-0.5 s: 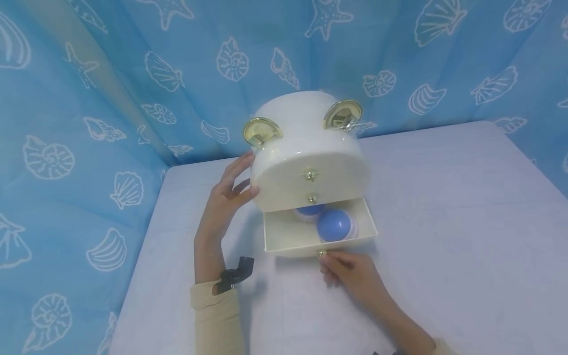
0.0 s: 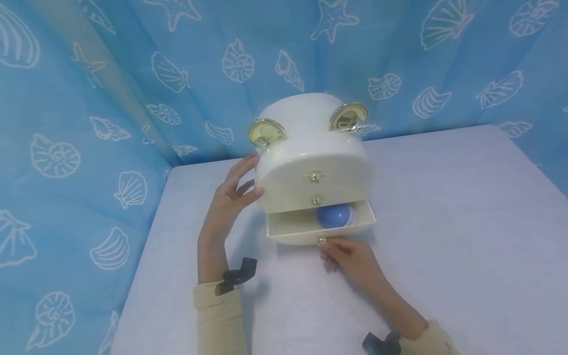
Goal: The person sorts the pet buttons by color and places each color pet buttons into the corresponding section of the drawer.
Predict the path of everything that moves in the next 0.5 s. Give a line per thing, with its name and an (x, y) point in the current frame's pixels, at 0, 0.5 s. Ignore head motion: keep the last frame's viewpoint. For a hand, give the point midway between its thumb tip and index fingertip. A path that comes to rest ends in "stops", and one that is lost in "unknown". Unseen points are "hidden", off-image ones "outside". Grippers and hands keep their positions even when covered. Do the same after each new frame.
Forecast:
right hand: (324, 243) (322, 231)

